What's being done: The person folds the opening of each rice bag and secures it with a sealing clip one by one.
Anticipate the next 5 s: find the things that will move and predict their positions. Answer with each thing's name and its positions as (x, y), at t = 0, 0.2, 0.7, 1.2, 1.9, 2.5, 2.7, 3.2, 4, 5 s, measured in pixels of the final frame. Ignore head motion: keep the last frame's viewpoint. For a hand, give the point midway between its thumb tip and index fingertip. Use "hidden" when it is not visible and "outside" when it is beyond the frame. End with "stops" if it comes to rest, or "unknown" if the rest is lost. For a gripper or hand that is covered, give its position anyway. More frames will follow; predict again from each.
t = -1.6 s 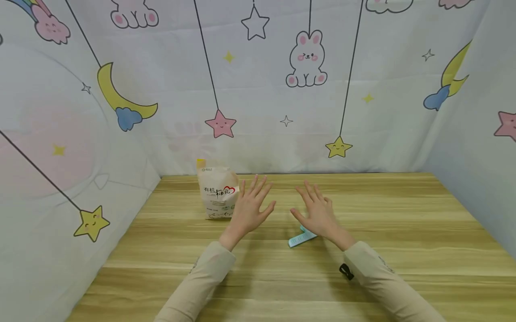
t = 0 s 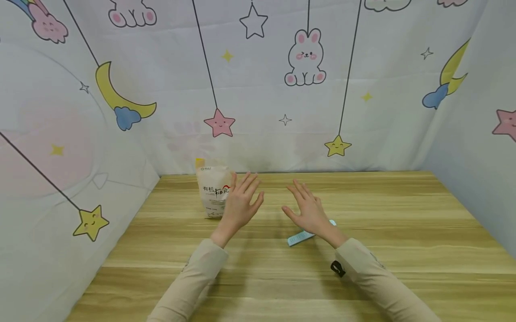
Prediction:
left hand: (257, 186) (256, 185) (252, 182) (248, 180) (244, 175) (238, 171) (236, 170) (230, 166) (226, 163) (223, 161)
right hand: (280, 195) (279, 195) (276, 193) (273, 192) (267, 190) (264, 187) (262, 186) (260, 184) (254, 181) (246, 177)

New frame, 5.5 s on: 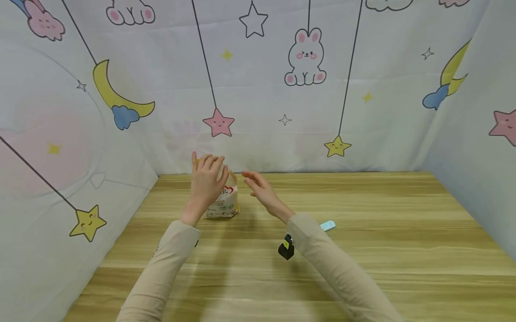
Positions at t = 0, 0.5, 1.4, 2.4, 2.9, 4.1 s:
right hand: (241, 175) (236, 174) (232, 176) (229, 178) stops

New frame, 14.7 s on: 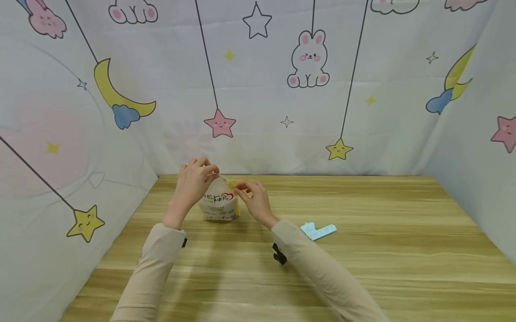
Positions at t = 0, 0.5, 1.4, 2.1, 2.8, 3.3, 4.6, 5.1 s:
right hand: (231, 187) (232, 189) (236, 193) (239, 199) (241, 203) (243, 206) (257, 208) (261, 210)

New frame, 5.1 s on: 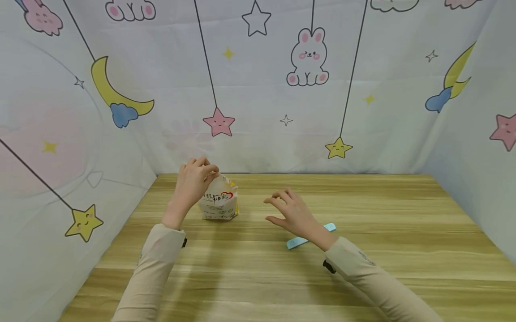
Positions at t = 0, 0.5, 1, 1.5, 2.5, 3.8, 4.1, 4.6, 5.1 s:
right hand: (261, 209) (265, 211) (269, 213) (275, 217) (284, 223) (293, 232) stops

